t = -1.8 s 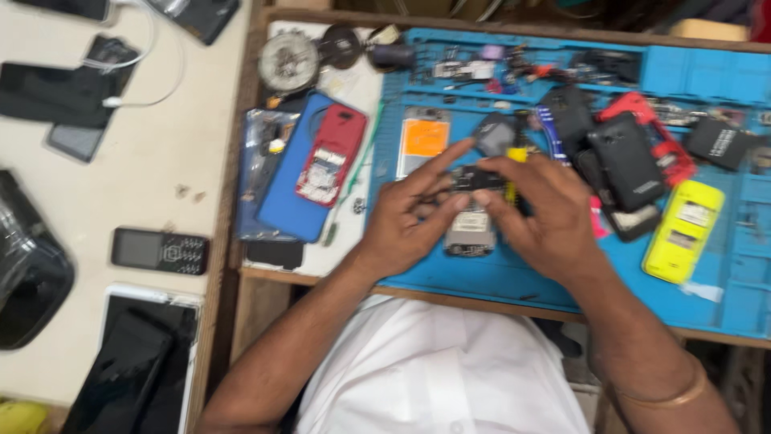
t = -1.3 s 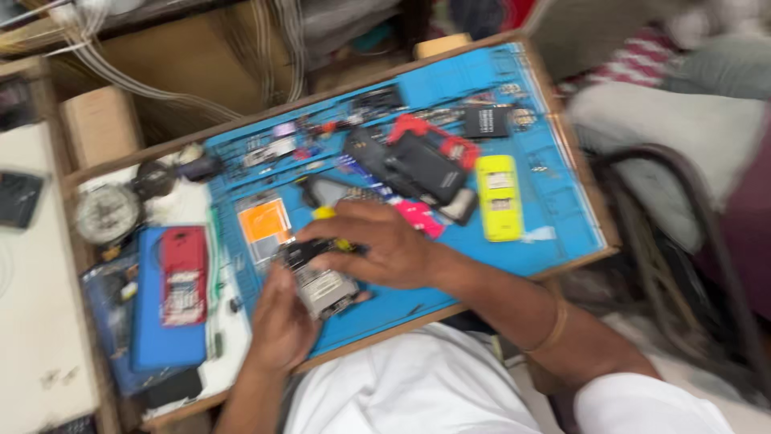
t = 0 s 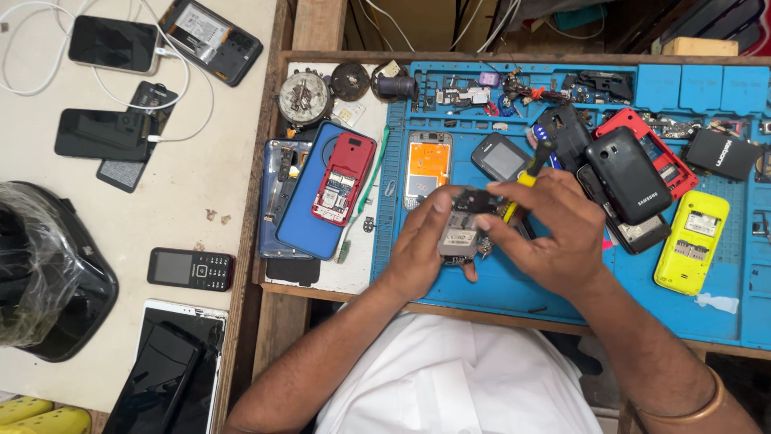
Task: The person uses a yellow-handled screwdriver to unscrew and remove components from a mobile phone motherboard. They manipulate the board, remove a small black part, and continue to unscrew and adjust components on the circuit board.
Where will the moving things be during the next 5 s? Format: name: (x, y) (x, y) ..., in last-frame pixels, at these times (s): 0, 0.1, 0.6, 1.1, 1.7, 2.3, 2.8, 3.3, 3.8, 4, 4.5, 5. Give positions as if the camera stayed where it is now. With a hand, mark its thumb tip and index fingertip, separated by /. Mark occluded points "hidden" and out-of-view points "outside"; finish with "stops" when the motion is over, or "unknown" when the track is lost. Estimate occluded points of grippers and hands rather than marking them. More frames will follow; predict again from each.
yellow and black screwdriver: (528, 178) (546, 162) (532, 166) (526, 165) (524, 163) (525, 163) (596, 155) (602, 194) (585, 197) (584, 196) (574, 199) (565, 208)
left hand: (437, 198)/(480, 198) (428, 190)/(474, 191) (427, 183)/(482, 196) (430, 183)/(482, 201) (433, 180)/(486, 193) (435, 182)/(486, 193) (438, 183)/(489, 198) (449, 192)/(496, 171) (452, 189)/(495, 170) stops
right hand: (483, 221)/(498, 189) (508, 201)/(517, 170) (487, 217)/(500, 176) (482, 214)/(495, 174) (506, 193)/(496, 175) (499, 199)/(494, 173) (571, 176)/(661, 132) (573, 203)/(665, 183) (555, 201)/(640, 174) (555, 200)/(641, 174) (546, 201)/(631, 184) (532, 208)/(624, 192)

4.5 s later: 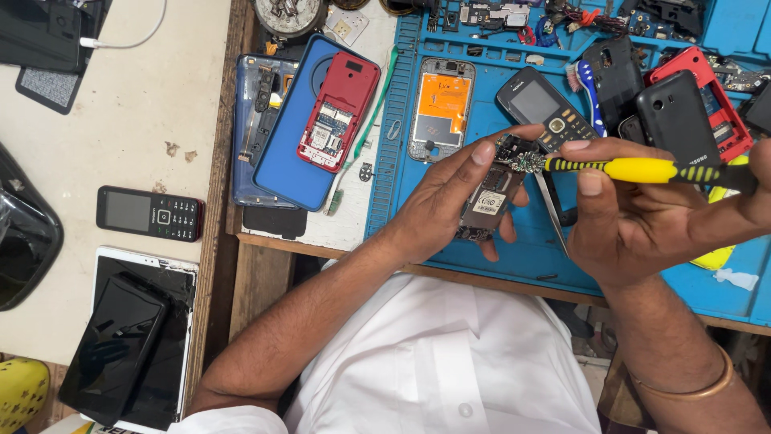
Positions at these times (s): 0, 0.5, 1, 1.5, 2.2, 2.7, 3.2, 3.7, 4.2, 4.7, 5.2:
phone motherboard: (494, 189) (495, 190) (499, 189) (495, 192) (478, 171) (480, 172) (483, 170) (484, 170) (482, 172) (479, 168) (473, 175)
yellow and black screwdriver: (640, 170) (633, 185) (631, 184) (644, 172) (665, 158) (665, 158) (668, 155) (664, 162) (640, 171) (645, 160) (631, 176)
left hand: (483, 145)/(533, 125) (487, 148)/(531, 128) (491, 153)/(524, 127) (487, 153)/(526, 132) (444, 127)/(510, 128) (447, 129)/(512, 148) (449, 130)/(513, 149) (451, 128)/(511, 145) (455, 132)/(507, 148) (450, 129)/(504, 148) (444, 133)/(498, 150)
right hand: (596, 168)/(735, 160) (581, 177)/(737, 175) (553, 184)/(730, 179) (564, 174)/(755, 145) (594, 159)/outside (592, 161)/outside (599, 155)/outside (590, 157)/outside (564, 156)/(711, 152) (567, 155)/(729, 148) (548, 164)/(708, 166)

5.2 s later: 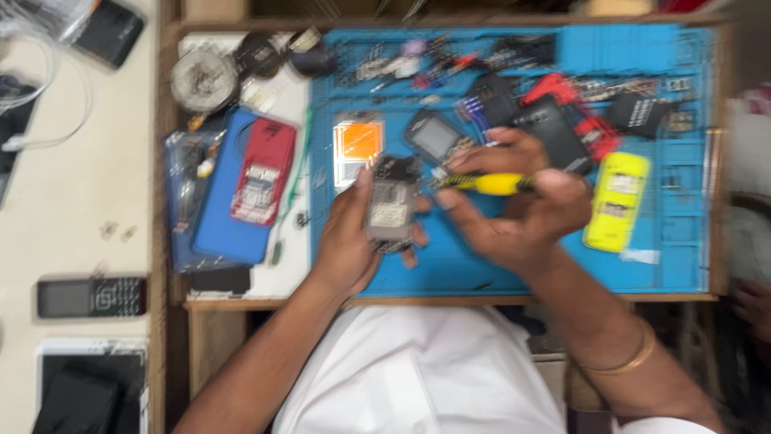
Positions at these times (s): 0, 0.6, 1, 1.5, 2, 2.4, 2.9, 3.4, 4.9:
phone motherboard: (393, 203) (400, 204) (397, 200) (399, 200) (404, 199) (414, 210) (417, 210) (416, 208) (407, 208)
yellow and black screwdriver: (498, 183) (507, 172) (510, 161) (537, 153) (552, 148) (520, 175) (508, 180) (503, 192) (492, 207)
left hand: (359, 170)/(412, 178) (368, 173)/(419, 182) (364, 167)/(418, 179) (363, 165)/(420, 178) (369, 167)/(426, 175) (386, 175)/(440, 188) (392, 174)/(441, 200) (391, 179)/(439, 218) (360, 213)/(433, 202)
right hand: (444, 184)/(534, 167) (454, 179)/(532, 146) (468, 170)/(574, 131) (487, 166)/(603, 122) (489, 167)/(608, 130) (469, 186)/(596, 157) (454, 183)/(575, 163) (446, 189)/(539, 184) (450, 189)/(503, 191)

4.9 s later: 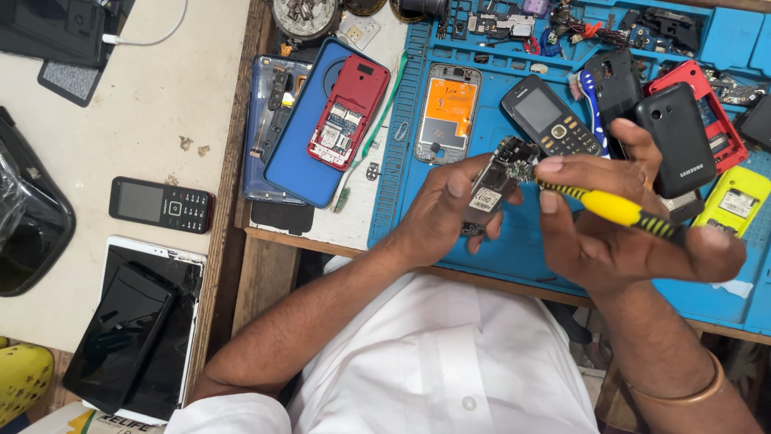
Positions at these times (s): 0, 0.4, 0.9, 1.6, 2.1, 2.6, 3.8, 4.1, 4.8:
phone motherboard: (495, 188) (483, 178) (497, 193) (495, 189) (495, 188) (492, 179) (499, 188) (501, 188) (500, 181)
yellow and black screwdriver: (610, 207) (674, 164) (660, 135) (599, 150) (604, 142) (596, 124) (609, 136) (610, 142) (600, 128)
left hand: (452, 185)/(517, 187) (436, 123)/(511, 170) (477, 145)/(526, 190) (477, 157)/(519, 184) (474, 158)/(514, 184) (467, 144)/(512, 172) (505, 213)/(517, 167) (510, 221)/(522, 165) (529, 220)/(509, 143)
right hand: (552, 177)/(643, 192) (619, 166)/(707, 155) (625, 146)/(644, 133) (508, 179)/(538, 149) (505, 189)/(544, 151) (506, 177)/(540, 139) (540, 183)/(556, 152) (539, 184)/(557, 158) (533, 166)/(547, 135)

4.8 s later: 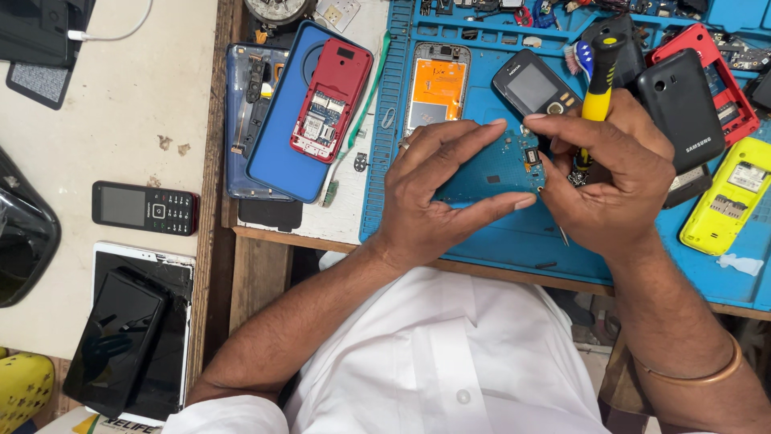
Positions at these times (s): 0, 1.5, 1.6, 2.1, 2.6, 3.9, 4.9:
phone motherboard: (492, 168) (486, 178) (484, 177) (486, 177) (491, 149) (502, 141) (515, 144)
yellow and black screwdriver: (595, 107) (581, 127) (578, 122) (590, 117) (616, 82) (592, 84) (605, 84)
left hand: (522, 207)/(498, 128) (461, 139)/(513, 177) (460, 138)/(511, 178) (460, 133)/(515, 148) (468, 146)/(497, 113) (461, 137)/(513, 138) (467, 135)/(525, 143)
right hand: (525, 151)/(539, 117) (497, 168)/(526, 130) (497, 167)/(527, 129) (501, 161)/(532, 129) (554, 120)/(561, 113) (549, 133)/(555, 118) (564, 128)/(567, 118)

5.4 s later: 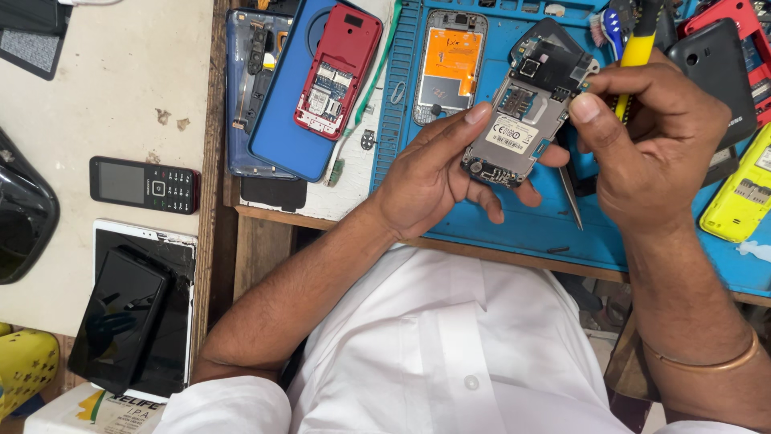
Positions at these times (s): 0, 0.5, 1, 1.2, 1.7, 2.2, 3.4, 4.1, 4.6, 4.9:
phone motherboard: (526, 115) (522, 116) (524, 88) (490, 61) (509, 63) (534, 50) (489, 82) (527, 111) (530, 119) (529, 132)
yellow and black screwdriver: (636, 52) (629, 57) (636, 53) (583, 78) (605, 67) (626, 57) (606, 150) (637, 75) stops
left hand: (475, 108)/(538, 115) (467, 103)/(535, 115) (501, 138)/(512, 115) (483, 117)/(495, 99) (484, 123)/(505, 109) (482, 128)/(496, 104) (446, 111)/(523, 112) (463, 106)/(544, 144) (471, 115)/(540, 159) (475, 123)/(542, 150)
right hand: (583, 102)/(587, 95) (574, 101)/(581, 100) (583, 95)/(581, 100) (533, 132)/(537, 113) (548, 115)/(555, 109) (575, 103)/(576, 101) (515, 174)/(542, 154) (581, 116)/(583, 109) (599, 116)/(585, 120) (596, 116)/(585, 124)

